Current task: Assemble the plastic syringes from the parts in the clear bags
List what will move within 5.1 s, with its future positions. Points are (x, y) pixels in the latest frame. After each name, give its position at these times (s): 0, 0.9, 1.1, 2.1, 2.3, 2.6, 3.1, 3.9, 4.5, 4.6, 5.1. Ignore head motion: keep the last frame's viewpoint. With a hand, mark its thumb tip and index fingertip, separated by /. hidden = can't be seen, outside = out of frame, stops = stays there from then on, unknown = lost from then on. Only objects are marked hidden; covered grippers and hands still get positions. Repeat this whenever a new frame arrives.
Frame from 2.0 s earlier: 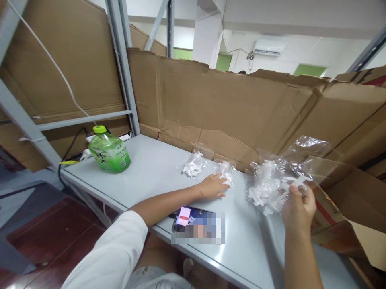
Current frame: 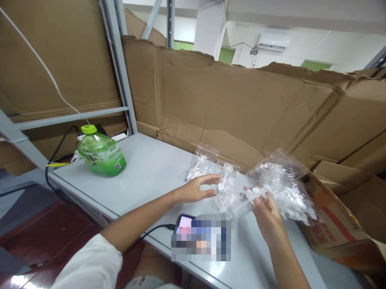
clear bag of syringe parts: (249, 201) (246, 187) (246, 193) (226, 210) (225, 214) (223, 211) (222, 211) (223, 216) (224, 215) (224, 217) (226, 209)
left hand: (217, 194)/(223, 178) (258, 210)/(260, 193) (261, 219)/(262, 205) (230, 190)/(233, 189) (227, 187)/(229, 190) (219, 180)/(223, 187) (219, 184)/(223, 182) (218, 187)/(223, 190) (221, 190)/(216, 193) (223, 198)/(220, 192) (225, 201)/(229, 195)
right hand: (257, 197)/(256, 188) (268, 204)/(256, 181) (263, 197)/(255, 182) (245, 200)/(238, 190) (243, 200)/(238, 192) (241, 200)/(236, 193) (243, 198)/(237, 190) (248, 201)/(244, 196) (251, 203)/(244, 210) (247, 202)/(245, 207) (248, 199)/(252, 189)

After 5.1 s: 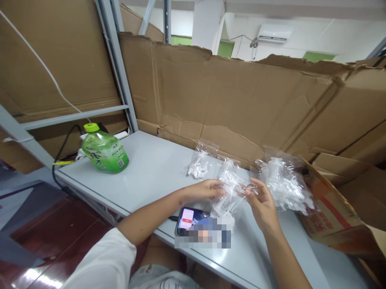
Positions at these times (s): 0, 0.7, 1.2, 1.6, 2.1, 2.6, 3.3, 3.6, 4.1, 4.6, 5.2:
clear bag of syringe parts: (226, 201) (226, 199) (224, 196) (220, 192) (223, 194) (221, 192) (222, 195) (222, 195) (222, 195) (223, 192) (225, 195)
left hand: (225, 193)/(229, 188) (225, 186)/(230, 182) (223, 179)/(227, 178) (217, 171)/(221, 170) (220, 176)/(225, 173) (216, 171)/(220, 170) (219, 173)/(223, 173) (219, 173)/(223, 173) (219, 173)/(223, 174) (219, 173)/(223, 174) (221, 178)/(226, 178)
right hand: (247, 190)/(251, 181) (240, 190)/(240, 191) (245, 190)/(246, 191) (243, 191)/(241, 187) (242, 189)/(241, 196) (242, 190)/(240, 192) (236, 192)/(240, 196) (238, 192)/(239, 198) (241, 190)/(241, 192) (254, 190)/(246, 182) (242, 189)/(241, 187)

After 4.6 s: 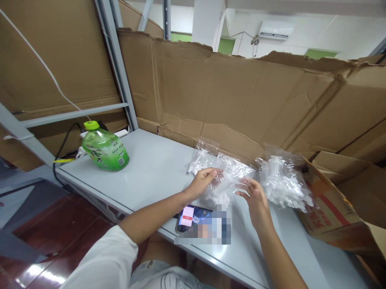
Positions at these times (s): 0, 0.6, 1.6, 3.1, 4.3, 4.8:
clear bag of syringe parts: (223, 189) (225, 192) (225, 197) (224, 200) (244, 175) (248, 179)
left hand: (219, 171)/(223, 171) (222, 176)/(226, 176) (223, 177)/(225, 181) (223, 180)/(217, 183) (240, 165)/(239, 164) (241, 168)/(242, 161)
right hand: (254, 187)/(246, 180) (242, 186)/(241, 184) (241, 191)/(240, 186) (243, 191)/(239, 197) (298, 186)/(292, 188) (288, 185)/(282, 187)

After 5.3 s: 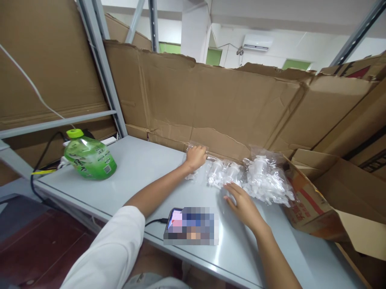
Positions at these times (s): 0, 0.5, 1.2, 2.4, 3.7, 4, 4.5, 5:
clear bag of syringe parts: (195, 163) (191, 165) (202, 160) (233, 181) (227, 204) (222, 200) (223, 207) (222, 206)
left hand: (206, 155)/(205, 153) (186, 160)/(184, 161) (193, 152)/(191, 154) (231, 177)/(231, 173) (223, 178)/(226, 177) (218, 178)/(222, 172) (208, 180)/(211, 183) (216, 184)/(212, 182)
right hand: (227, 196)/(224, 186) (226, 200)/(224, 186) (226, 191)/(227, 177) (244, 185)/(241, 179) (248, 183)/(243, 177) (244, 185)/(243, 177) (246, 189)/(247, 193) (234, 187)/(241, 190)

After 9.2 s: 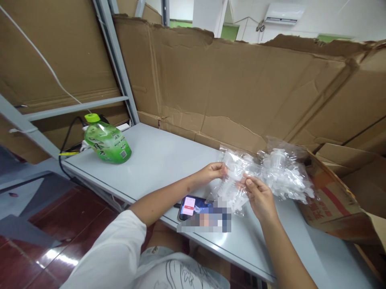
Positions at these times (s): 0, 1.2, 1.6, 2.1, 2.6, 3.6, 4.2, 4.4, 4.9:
clear bag of syringe parts: (231, 190) (231, 190) (231, 191) (231, 192) (224, 175) (237, 163) (246, 170) stops
left hand: (229, 170)/(225, 176) (230, 172)/(225, 174) (230, 173)/(225, 175) (228, 170)/(226, 174) (219, 155)/(216, 161) (237, 149)/(234, 138) (270, 147)/(270, 138) (273, 150)/(270, 146) (273, 135)/(271, 136)
right hand: (247, 180)/(245, 177) (248, 179)/(245, 175) (244, 181)/(242, 178) (245, 181)/(243, 179) (248, 180)/(244, 170) (258, 178)/(255, 175) (273, 180)/(283, 169) (279, 182)/(283, 171) (270, 179)/(274, 168)

